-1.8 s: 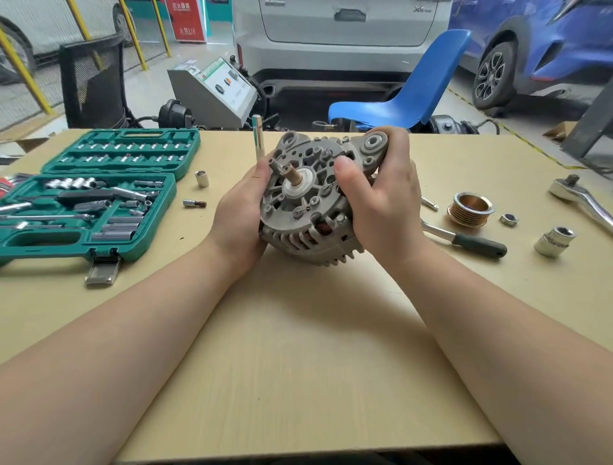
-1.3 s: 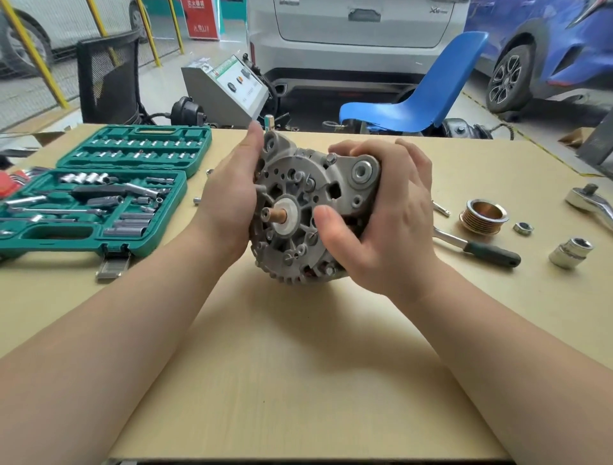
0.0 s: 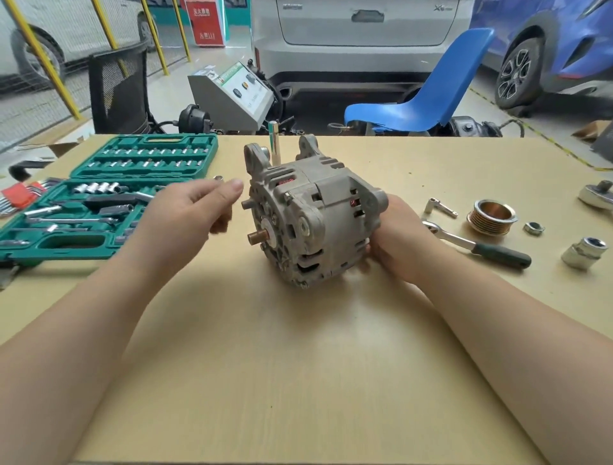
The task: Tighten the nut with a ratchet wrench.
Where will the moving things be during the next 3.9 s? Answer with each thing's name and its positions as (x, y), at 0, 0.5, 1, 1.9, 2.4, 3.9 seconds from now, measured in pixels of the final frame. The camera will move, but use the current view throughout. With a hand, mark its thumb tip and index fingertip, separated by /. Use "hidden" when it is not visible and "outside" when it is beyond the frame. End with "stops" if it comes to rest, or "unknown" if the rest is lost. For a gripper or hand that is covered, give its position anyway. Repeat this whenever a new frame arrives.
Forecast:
left hand: (236, 181)/(231, 221) (263, 225)/(264, 261) (269, 229)/(256, 270) (259, 219)/(254, 248) (259, 213)/(263, 247) (262, 211)/(246, 245)
right hand: (355, 213)/(337, 214) (355, 224)/(344, 224) (346, 210)/(344, 207) (357, 214)/(358, 235) (353, 222)/(363, 247) (377, 180)/(389, 223)

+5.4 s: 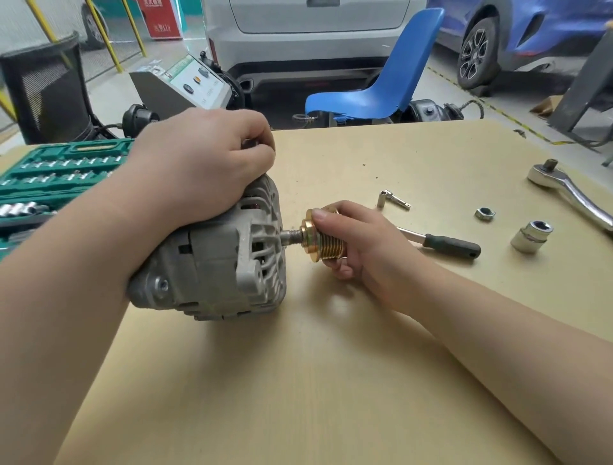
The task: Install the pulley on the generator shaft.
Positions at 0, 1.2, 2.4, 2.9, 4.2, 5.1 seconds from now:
grey metal alternator (generator): (213, 244) (211, 255) (207, 255) (210, 236) (210, 233) (201, 234)
gold grooved pulley: (323, 235) (305, 239) (297, 258) (304, 243) (303, 236) (287, 240)
steel hex nut: (485, 214) (485, 214) (485, 214) (485, 214) (322, 229) (305, 241)
left hand: (266, 142)/(270, 152) (265, 143)/(270, 152) (282, 157)/(292, 168) (296, 154)/(305, 162) (287, 146)/(297, 158) (274, 157)/(286, 168)
right hand: (313, 215)/(315, 229) (286, 232)/(301, 232) (321, 208)/(318, 276) (483, 169)/(482, 176) (325, 240)/(323, 221) (306, 248)/(308, 233)

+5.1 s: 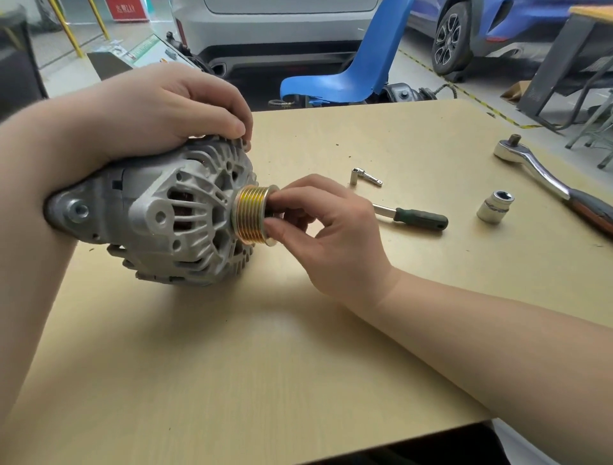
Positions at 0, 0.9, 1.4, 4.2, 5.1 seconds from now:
grey metal alternator (generator): (163, 211) (106, 225) (120, 230) (165, 228) (159, 234)
gold grooved pulley: (255, 214) (126, 184) (141, 187) (192, 181) (179, 190)
steel hex nut: (270, 211) hidden hidden (163, 173) hidden
large chrome socket: (495, 207) hidden hidden (87, 112) (140, 143)
left hand: (238, 128)/(251, 140) (63, 124)/(82, 118) (68, 132)/(89, 127) (97, 133)/(100, 145) (88, 132)/(92, 138)
right hand: (276, 222)/(277, 207) (92, 161)/(103, 167) (86, 161)/(122, 145) (137, 116)/(107, 96) (169, 157)/(144, 158)

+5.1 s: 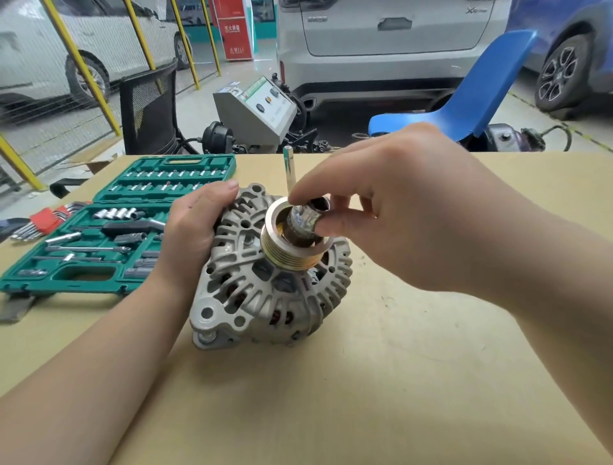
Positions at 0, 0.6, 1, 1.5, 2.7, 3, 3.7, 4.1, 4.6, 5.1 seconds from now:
grey metal alternator (generator): (271, 276) (270, 276) (271, 276) (271, 275) (257, 294) (256, 296) (249, 295) (251, 293) stops
gold grooved pulley: (294, 237) (291, 237) (291, 237) (291, 236) (274, 246) (274, 236) (266, 239) (268, 247) (271, 251) (280, 234)
large chrome socket: (306, 220) (300, 222) (299, 222) (299, 220) (285, 232) (289, 226) (284, 223) (275, 231) (280, 230) (287, 230)
left hand: (232, 181)/(237, 189) (238, 185)/(238, 215) (239, 183)/(241, 219) (236, 183)/(245, 210) (281, 280)/(293, 207) (283, 277)/(296, 199) (285, 277)/(290, 205) (279, 281)/(287, 218) (279, 279)/(288, 220) (285, 266)/(294, 224)
right hand: (314, 224)/(296, 225) (297, 227)/(284, 212) (304, 213)/(289, 204) (290, 214)/(312, 215) (281, 236)/(290, 226) (250, 224)/(291, 211) (272, 236)/(286, 218) (273, 235)/(280, 226) (294, 243)/(278, 237) (238, 244)/(298, 222)

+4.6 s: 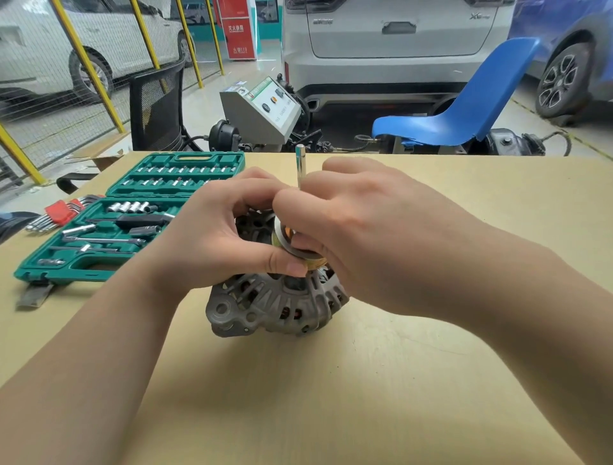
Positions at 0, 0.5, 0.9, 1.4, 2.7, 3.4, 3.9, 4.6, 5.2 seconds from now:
grey metal alternator (generator): (277, 282) (276, 282) (279, 284) (279, 278) (286, 284) (335, 263) (369, 272) (338, 277) (339, 287)
gold grooved pulley: (295, 242) (301, 227) (296, 237) (298, 229) (314, 232) (345, 185) (387, 203) (375, 216) (368, 220)
steel hex nut: hidden hidden hidden hidden (313, 233) hidden hidden hidden (370, 220)
large chrome socket: (306, 222) (313, 221) (302, 222) (307, 213) (325, 185) (486, 309) (505, 302) stops
left hand: (302, 269)/(311, 213) (306, 257)/(313, 218) (311, 275)/(320, 228) (316, 263)/(327, 220) (321, 263)/(323, 211) (377, 181)/(332, 154) (368, 206)/(348, 178) (322, 187)/(328, 218) (331, 211)/(341, 240)
right hand: (316, 235)/(306, 228) (270, 232)/(323, 214) (299, 226)/(321, 217) (303, 224)/(329, 216) (343, 183)/(341, 174) (491, 288)/(496, 295) outside (413, 219)/(401, 227) (414, 228)/(358, 235)

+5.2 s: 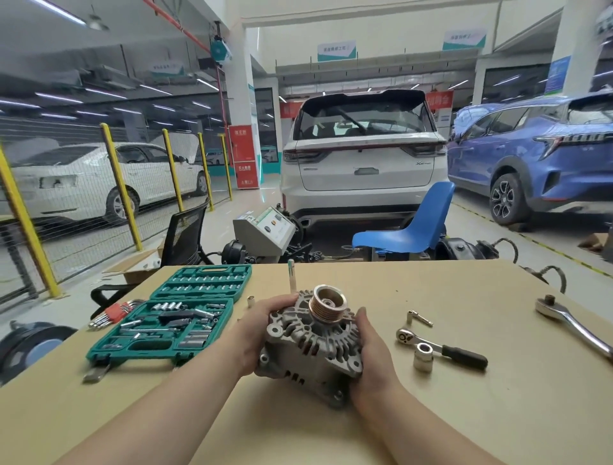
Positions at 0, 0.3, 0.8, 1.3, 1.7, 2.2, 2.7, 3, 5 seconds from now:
grey metal alternator (generator): (312, 347) (317, 339) (317, 338) (316, 332) (351, 325) (367, 315) (336, 322) (314, 321) hidden
gold grooved pulley: (328, 303) (329, 312) (319, 342) (336, 360) (343, 395) (346, 372) hidden hidden hidden
steel hex nut: (329, 303) (329, 313) (320, 340) (336, 357) hidden hidden hidden hidden hidden
left hand: (304, 297)/(313, 316) (296, 304)/(304, 309) (331, 280)/(327, 308) (336, 319)/(307, 269) (366, 369)/(361, 269) (356, 260)/(322, 217) (291, 278)/(323, 280) (260, 274)/(278, 269) unknown
right hand: (354, 307)/(325, 315) (351, 302)/(327, 310) (357, 315)/(348, 303) (370, 306)/(346, 292) (384, 297)/(339, 301) (415, 298)/(368, 292) (382, 268)/(357, 266) (370, 266)/(328, 280) unknown

